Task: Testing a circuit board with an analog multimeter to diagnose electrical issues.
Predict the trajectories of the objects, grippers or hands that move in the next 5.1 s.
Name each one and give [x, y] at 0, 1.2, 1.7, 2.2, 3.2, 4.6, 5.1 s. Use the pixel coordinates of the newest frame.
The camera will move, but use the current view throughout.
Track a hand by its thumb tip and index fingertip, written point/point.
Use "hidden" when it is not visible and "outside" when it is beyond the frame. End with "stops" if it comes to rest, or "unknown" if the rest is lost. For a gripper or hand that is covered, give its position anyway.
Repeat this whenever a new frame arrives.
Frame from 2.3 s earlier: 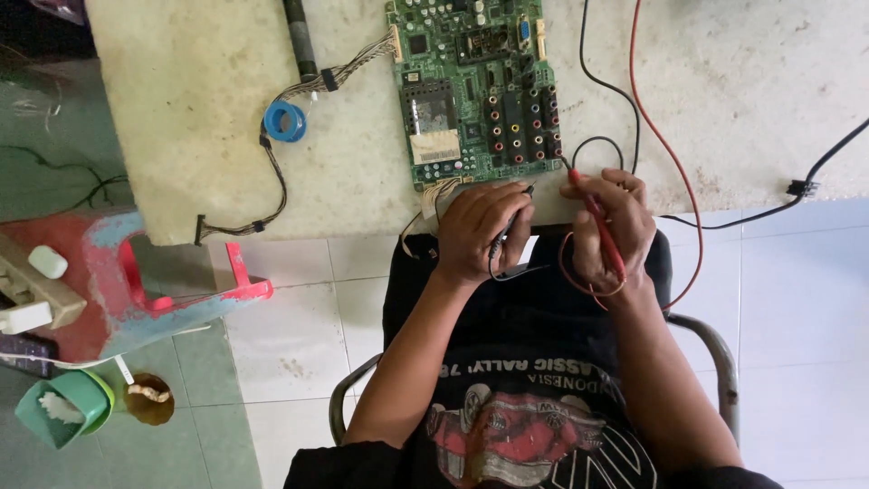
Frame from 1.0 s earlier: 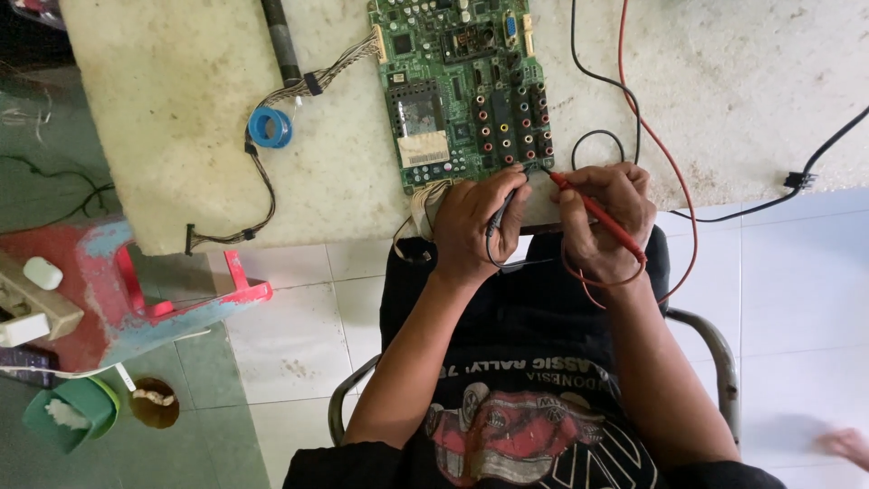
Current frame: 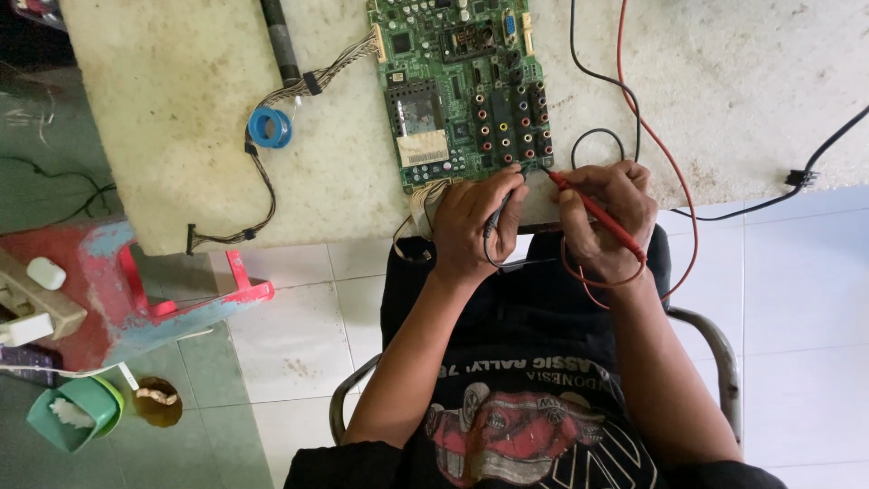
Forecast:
red multimeter probe: [596, 212] [597, 212] [599, 212] [599, 212] [599, 213] [564, 233] [545, 228]
black multimeter probe: [501, 205] [502, 206] [502, 207] [500, 206] [502, 205] [467, 215] [458, 212]
left hand: [523, 191]/[525, 177] [526, 192]/[527, 177] [525, 191]/[528, 176] [523, 192]/[523, 179] [524, 192]/[526, 180] [491, 201]/[485, 187] [478, 195]/[479, 189]
right hand: [566, 195]/[564, 179] [566, 192]/[563, 178] [567, 195]/[566, 181] [566, 194]/[564, 181] [569, 195]/[565, 181] [534, 211]/[543, 201] [514, 204]/[518, 195]

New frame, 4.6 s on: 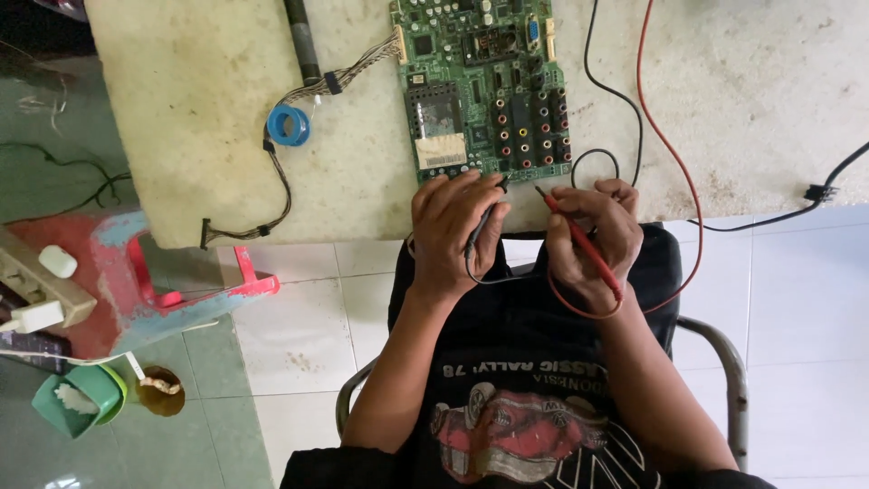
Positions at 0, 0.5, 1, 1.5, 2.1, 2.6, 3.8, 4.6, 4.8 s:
red multimeter probe: [581, 240] [563, 235] stops
right hand: [551, 217]/[560, 208] [532, 210]/[536, 201] stops

